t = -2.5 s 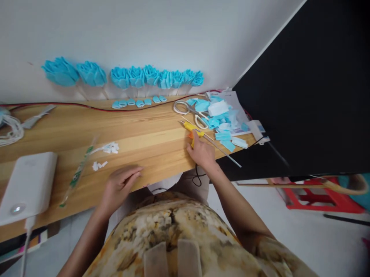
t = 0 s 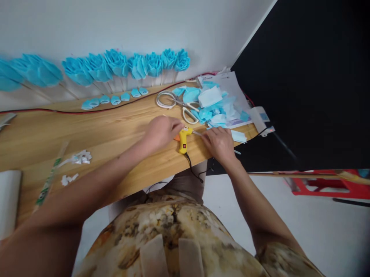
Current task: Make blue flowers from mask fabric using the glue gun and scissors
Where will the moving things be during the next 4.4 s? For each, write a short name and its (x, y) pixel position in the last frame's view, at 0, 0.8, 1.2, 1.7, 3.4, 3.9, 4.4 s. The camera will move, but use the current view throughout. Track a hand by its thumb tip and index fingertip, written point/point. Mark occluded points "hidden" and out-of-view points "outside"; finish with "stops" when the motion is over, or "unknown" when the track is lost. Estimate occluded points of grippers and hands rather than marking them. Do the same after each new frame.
yellow glue gun: (184, 137) (171, 128) (166, 136) (171, 136) (179, 140) stops
bunch of blue and white mask fabric pieces: (235, 135) (235, 135) (235, 135) (235, 135) hidden (130, 144) (131, 144)
left hand: (183, 125)/(179, 134) (165, 138)/(163, 136) (171, 149)/(170, 142) (176, 145)/(174, 140) (131, 156)/(132, 153) (124, 159)/(124, 150) (146, 154)/(149, 141)
right hand: (204, 136)/(204, 137) (201, 139)/(201, 140) (196, 147)/(195, 149) (196, 146)/(195, 147) unknown

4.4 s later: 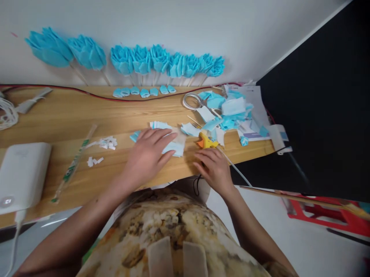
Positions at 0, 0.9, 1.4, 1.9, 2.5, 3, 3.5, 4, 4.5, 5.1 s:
yellow glue gun: (207, 142) (215, 141) (214, 142) (214, 141) (223, 140) (313, 128) (316, 119) (279, 107) (263, 92) (254, 99)
bunch of blue and white mask fabric pieces: (163, 138) (158, 138) (159, 143) (168, 146) (160, 148) stops
mask fabric square: hidden hidden hidden hidden hidden hidden (287, 91) (199, 114) hidden hidden
left hand: (175, 151)/(179, 139) (149, 132)/(150, 129) (155, 165)/(162, 143) (172, 145)/(180, 130) (219, 120)/(221, 115) unknown
right hand: (192, 162)/(189, 155) (224, 137)/(220, 128) (206, 116)/(201, 114) (223, 148)/(224, 139) (224, 157)/(223, 140) (302, 144)/(340, 129) (300, 133)/(336, 118) (272, 119)/(295, 103) (260, 100)/(275, 86) unknown

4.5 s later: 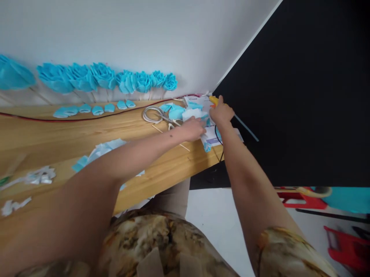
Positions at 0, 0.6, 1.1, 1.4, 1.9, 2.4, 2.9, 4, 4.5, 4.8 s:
yellow glue gun: (215, 102) (210, 108) stops
clear and green plastic wrapper: (7, 177) (7, 177) (7, 177) (7, 177) (7, 177) (7, 177) hidden (5, 181) (10, 207) outside
bunch of blue and white mask fabric pieces: (104, 154) (104, 154) (104, 154) (104, 154) (104, 154) (118, 168) (123, 177) stops
mask fabric square: (223, 135) (223, 135) (221, 133) (199, 142) (142, 164) stops
left hand: (199, 136)/(202, 135) (199, 135)/(207, 126) (151, 161)/(158, 143) (30, 184)/(48, 173) (41, 209)/(57, 199) (63, 179)/(75, 165) (23, 197)/(6, 179) outside outside outside

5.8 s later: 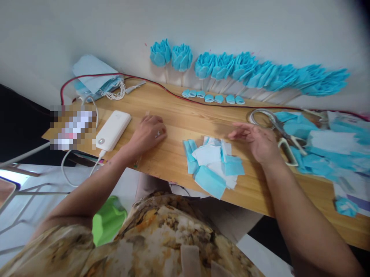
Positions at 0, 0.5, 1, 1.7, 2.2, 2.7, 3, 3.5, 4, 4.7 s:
mask fabric square: (233, 165) (233, 165) (233, 165) (232, 166) (249, 132) (215, 120) (217, 122) (219, 130) (210, 119) (206, 116)
mask fabric square: hidden hidden hidden hidden hidden hidden hidden hidden (229, 152) (247, 150)
left hand: (164, 133)/(163, 133) (155, 144)/(156, 126) (188, 146)/(194, 136) (224, 155)/(230, 151) (227, 138)/(231, 135) (216, 122)/(208, 128) (215, 124)/(209, 130) (210, 125)/(216, 124) (210, 114)/(202, 120) (207, 110)/(199, 118)
right hand: (251, 126)/(233, 125) (253, 126)/(234, 125) (238, 148)/(237, 148) (234, 166)/(227, 156) (254, 133)/(248, 123) (223, 122)/(219, 116) (230, 121)/(219, 119) (228, 129)/(225, 129) (246, 122)/(241, 115) (255, 155)/(250, 146)

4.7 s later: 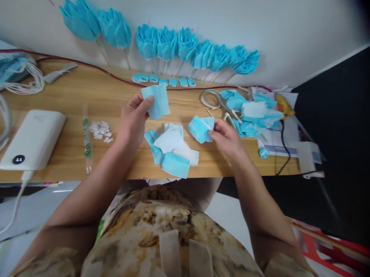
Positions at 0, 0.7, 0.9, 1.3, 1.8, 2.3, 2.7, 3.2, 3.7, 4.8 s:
mask fabric square: (156, 101) (164, 106) (172, 112) (169, 111) hidden hidden hidden hidden hidden hidden
blue and white mask fabric piece: (176, 165) (174, 164) (187, 146) (205, 132) (239, 119) (203, 136) hidden hidden hidden hidden
mask fabric square: hidden hidden hidden hidden hidden hidden hidden (143, 119) (149, 112) hidden
mask fabric square: hidden hidden hidden hidden (183, 151) (183, 151) (182, 150) (177, 133) (159, 116) hidden
left hand: (156, 94)/(151, 104) (164, 97)/(157, 108) (169, 102)/(162, 110) (170, 103)/(163, 108) (181, 132)/(187, 124) (160, 133)/(163, 132) (156, 142)/(157, 144) (142, 115)/(143, 115) (141, 97)/(158, 110) unknown
right hand: (209, 131)/(204, 124) (186, 171)/(175, 168) (194, 144)/(194, 148) (216, 127)/(218, 132) (258, 110)/(261, 115) (217, 126)/(214, 115) (182, 150)/(179, 143) (183, 131)/(183, 130) (162, 111)/(164, 108) (198, 100)/(196, 95)

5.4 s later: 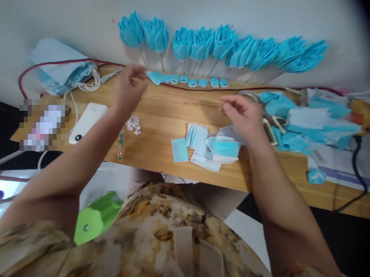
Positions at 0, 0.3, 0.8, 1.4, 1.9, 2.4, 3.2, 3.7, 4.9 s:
mask fabric square: (180, 150) (181, 149) (179, 120) (165, 112) (177, 153) stops
pleated mask fabric piece: (205, 162) (205, 162) (205, 162) (205, 162) (205, 162) (211, 163) (207, 116) (214, 108) (209, 114)
left hand: (149, 85)/(145, 74) (179, 158)/(178, 159) (173, 113)/(172, 119) (157, 104)/(154, 113) (169, 127)/(168, 135) (207, 169)/(203, 170) (201, 112)/(194, 120) (215, 104)/(204, 111) unknown
right hand: (223, 105)/(218, 99) (195, 136)/(187, 131) (205, 125)/(197, 108) (204, 132)/(193, 132) (205, 135)/(194, 122) (201, 125)/(202, 127) (216, 109)/(209, 121) (218, 105)/(217, 111) (211, 109)/(212, 111)

